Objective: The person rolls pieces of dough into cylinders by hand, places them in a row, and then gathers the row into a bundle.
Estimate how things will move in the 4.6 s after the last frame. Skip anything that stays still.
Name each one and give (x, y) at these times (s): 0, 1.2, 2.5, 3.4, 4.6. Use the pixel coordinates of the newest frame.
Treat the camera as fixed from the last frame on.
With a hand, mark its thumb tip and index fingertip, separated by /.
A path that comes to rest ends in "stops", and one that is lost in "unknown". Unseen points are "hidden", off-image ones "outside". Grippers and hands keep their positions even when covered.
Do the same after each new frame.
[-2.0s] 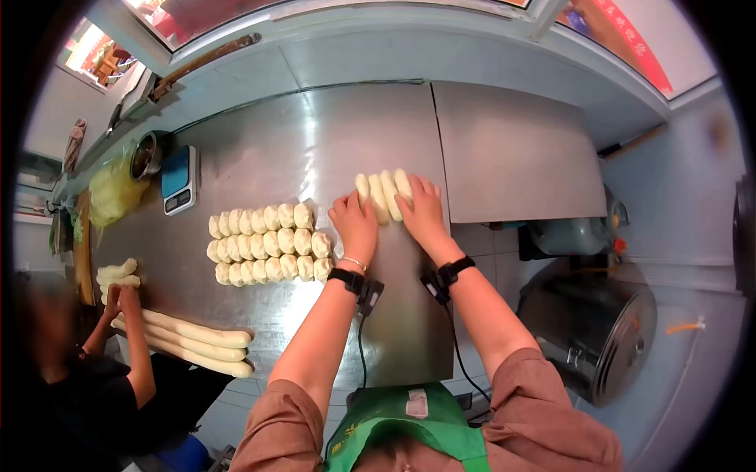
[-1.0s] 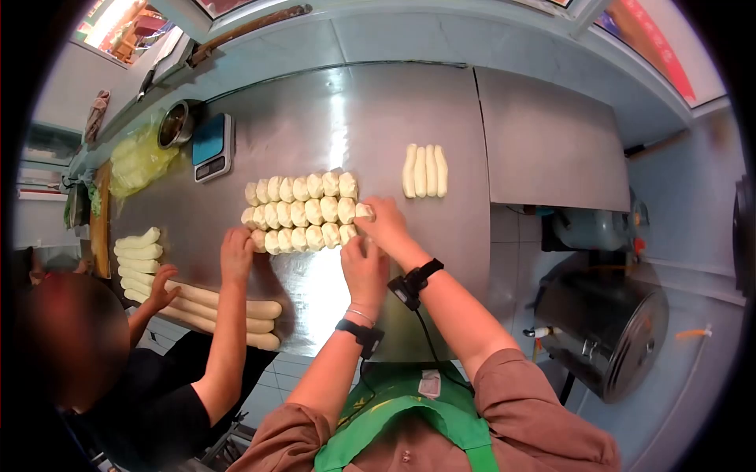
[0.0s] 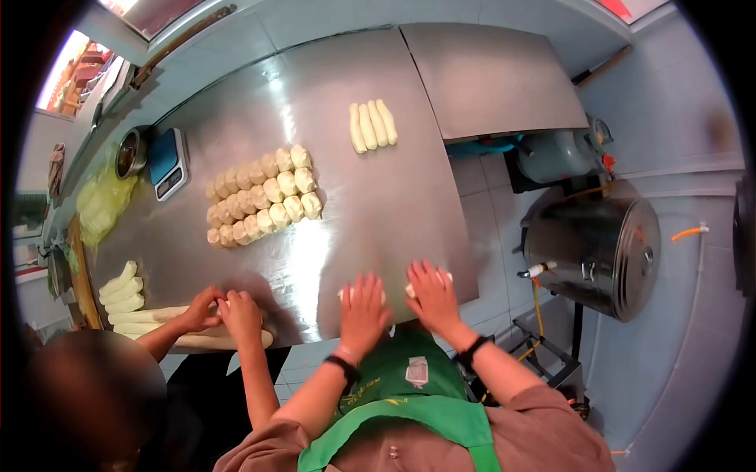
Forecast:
bundle of dough cylinders: (372, 126) (372, 126) (364, 63) (363, 48) (363, 48)
dough piece: (360, 295) (356, 239) (342, 65) (343, 54) (343, 54)
dough piece: (429, 284) (431, 254) (385, 57) (384, 44) (384, 44)
left hand: (387, 295)/(378, 265) (360, 236)/(352, 228) (356, 53)/(342, 55) (352, 67)/(340, 54) (379, 241)/(369, 211)
right hand: (408, 295)/(410, 268) (429, 249)/(430, 243) (384, 48)/(383, 39) (390, 87)/(391, 70) (408, 217)/(400, 191)

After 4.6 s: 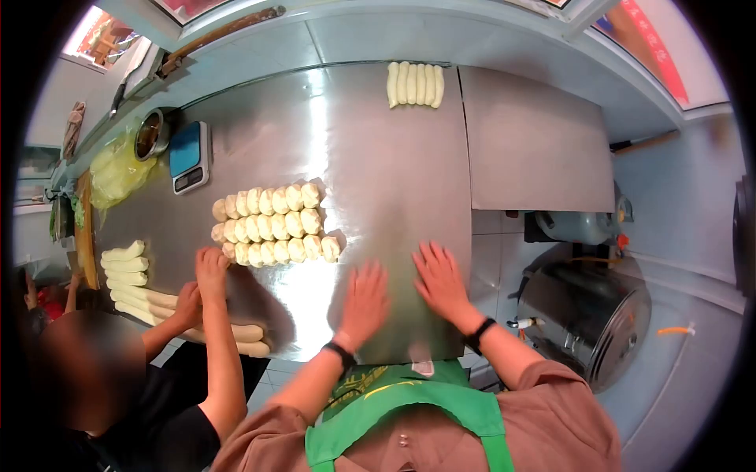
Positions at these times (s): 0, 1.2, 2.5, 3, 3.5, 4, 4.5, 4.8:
dough piece: hidden (378, 249) (396, 185) stops
dough piece: hidden (428, 248) (410, 186) stops
dough piece: (331, 248) (331, 248) (312, 242) (335, 280) (355, 313) (359, 307) (362, 307) (366, 256)
dough piece: (311, 194) (311, 194) (310, 193) (356, 238) (398, 280) (433, 313) (428, 320) (432, 289)
left hand: (387, 295)/(384, 266) (397, 250)/(390, 219) (343, 250)/(334, 237) (362, 316)/(364, 294) (371, 328)/(371, 299) (380, 319)/(383, 289) (374, 323)/(381, 300) (369, 249)/(368, 243)
right hand: (419, 278)/(417, 252) (414, 237)/(422, 211) (304, 196)/(314, 183) (415, 297)/(411, 284) unknown

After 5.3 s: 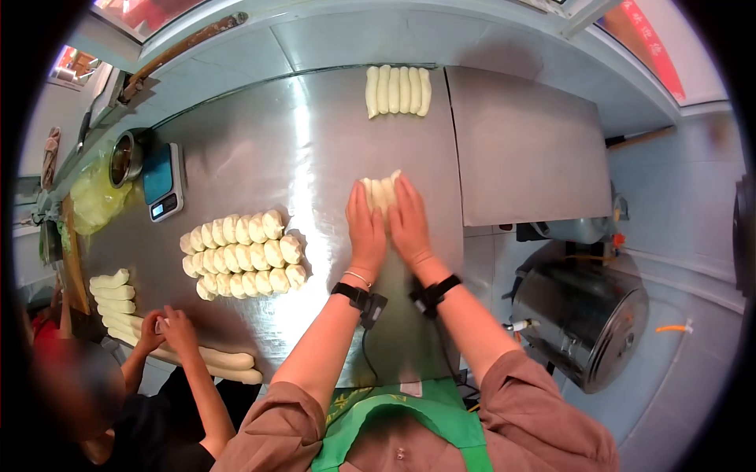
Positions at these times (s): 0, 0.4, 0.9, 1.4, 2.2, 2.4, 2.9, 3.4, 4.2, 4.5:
dough piece: (377, 194) (376, 210) (376, 210) (376, 210) (376, 210) (376, 210) (376, 210) (376, 210) hidden hidden
dough piece: (366, 194) (362, 211) (362, 211) (362, 211) (362, 211) (362, 211) (362, 211) (362, 211) hidden hidden
dough piece: (397, 189) (397, 197) (400, 210) (400, 210) (400, 210) (400, 210) (400, 210) (400, 210) hidden hidden
dough piece: (295, 276) (293, 277) (291, 278) (318, 305) (357, 339) (356, 305) (357, 299) (343, 281) hidden hidden
dough piece: (273, 224) (273, 224) (273, 224) (317, 242) (416, 330) (419, 290) (412, 301) (423, 299) hidden hidden
bundle of dough cylinders: hidden hidden hidden hidden hidden hidden hidden hidden (365, 206) (329, 97)
left hand: (375, 207)/(358, 180) (331, 231)/(314, 211) (321, 262)/(312, 237) (332, 300)/(339, 285) (374, 345)/(369, 315) (376, 286)/(365, 256) (374, 287)/(366, 256) (339, 277)/(337, 265) (351, 196)/(335, 187) (312, 89)/(301, 85)
right hand: (388, 205)/(396, 176) (386, 210)/(391, 191) (268, 221)/(277, 210) (324, 247)/(320, 226) (401, 331)/(413, 305) (411, 248)/(428, 223) (402, 268)/(409, 243) (420, 295)/(424, 284) (380, 208)/(393, 181) (346, 98)/(356, 70)

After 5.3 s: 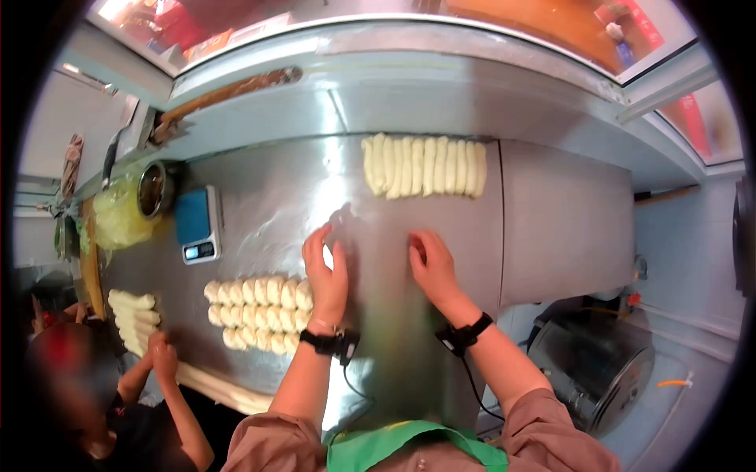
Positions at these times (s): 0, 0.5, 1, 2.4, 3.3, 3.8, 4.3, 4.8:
dough piece: hidden (337, 344) (337, 344) (339, 347) (374, 380) (381, 373) (389, 359) (403, 333)
dough piece: hidden (319, 323) (319, 323) (321, 320) (457, 375) (454, 373) (450, 364) (415, 334)
left hand: (337, 241)/(330, 225) (354, 356)/(348, 346) (349, 366)/(349, 359) (356, 356)/(356, 344) (400, 399)/(398, 374) (401, 386)/(402, 364) (399, 368)/(401, 351) (408, 351)/(397, 330)
right hand: (412, 249)/(414, 229) (378, 189)/(367, 174) (368, 200)/(357, 177) (318, 318)/(321, 302) (434, 391)/(442, 368) (434, 381)/(439, 361) (437, 377)/(436, 363) (412, 343)/(416, 334)

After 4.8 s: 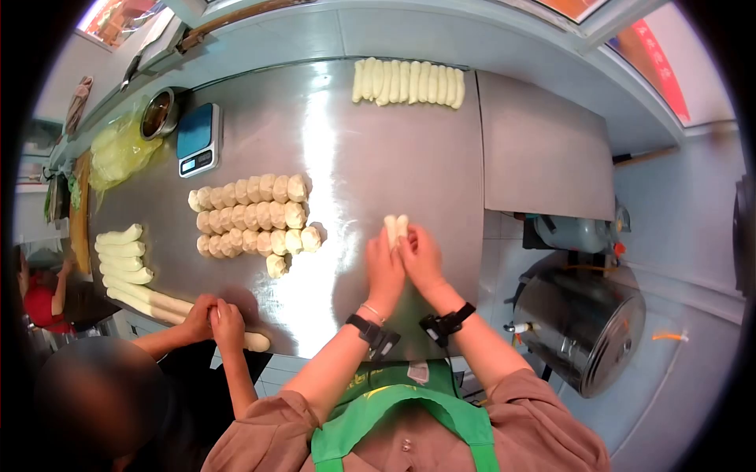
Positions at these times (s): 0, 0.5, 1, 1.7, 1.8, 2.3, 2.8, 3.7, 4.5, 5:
dough piece: (391, 232) (396, 196) (396, 196) (396, 196) (396, 196) (396, 196) (396, 196) hidden hidden hidden
dough piece: (403, 231) (410, 198) (410, 198) (410, 198) (410, 198) (410, 198) (410, 198) hidden hidden hidden
dough piece: (311, 238) (310, 237) (332, 262) (360, 292) (361, 259) (365, 249) (362, 286) hidden hidden hidden
dough piece: (297, 188) (297, 188) (370, 226) (433, 297) (439, 260) (440, 262) (431, 304) hidden hidden hidden
bundle of dough cylinders: hidden hidden hidden hidden hidden hidden hidden (374, 172) (338, 73) (337, 81)
left hand: (396, 245)/(385, 221) (314, 238)/(301, 224) (345, 281)/(346, 260) (376, 312)/(374, 281) (377, 246)/(368, 216) (379, 244)/(373, 213) (367, 292)/(369, 274) (365, 168)/(355, 162) (334, 79)/(319, 64) (306, 171)/(297, 156)
right hand: (400, 235)/(404, 229) (328, 202)/(335, 193) (375, 233)/(370, 215) (413, 301)/(424, 274) (427, 240)/(444, 217) (425, 236)/(438, 213) (429, 308)/(430, 295) (384, 172)/(393, 154) (346, 86)/(347, 67) (331, 176)/(332, 172)

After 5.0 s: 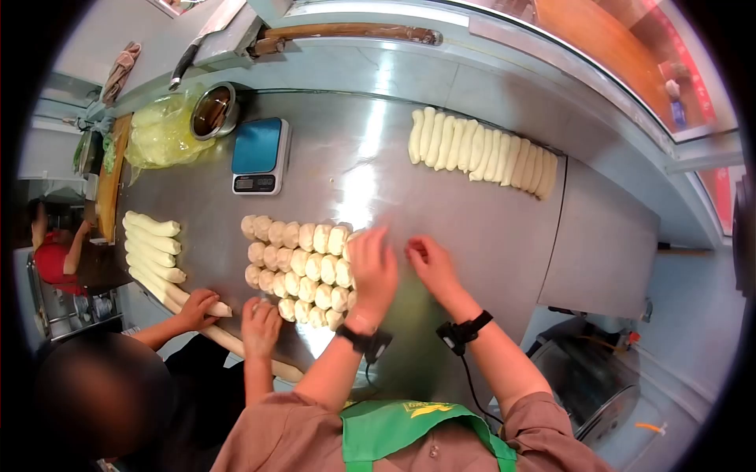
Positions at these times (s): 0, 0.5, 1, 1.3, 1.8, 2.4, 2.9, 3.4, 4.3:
dough piece: hidden (351, 272) (373, 295) (386, 307) (404, 325) (409, 331) (443, 295) (451, 270) (451, 270)
dough piece: hidden (380, 251) (460, 341) (462, 329) (465, 332) (466, 347) (455, 292) (465, 268) (465, 268)
dough piece: hidden hidden (358, 301) (358, 301) (358, 301) (358, 301) (358, 301) (357, 300) (398, 306)
dough piece: hidden hidden (347, 272) (347, 272) (347, 272) (347, 272) (347, 272) (347, 272) (489, 320)
left hand: (389, 246)/(381, 227) (374, 285)/(371, 273) (419, 339)/(425, 313) (424, 336)/(426, 307) (423, 338)/(428, 312) (412, 347)/(419, 328) (445, 309)/(439, 285) (369, 305)/(356, 293) (425, 279)/(416, 248)
right hand: (408, 247)/(408, 241) (379, 249)/(382, 232) (446, 333)/(460, 312) (440, 332)/(453, 311) (442, 338)/(454, 317) (456, 358)/(462, 342) (448, 308)/(455, 295) (386, 283)/(391, 276) (488, 281)/(513, 263)

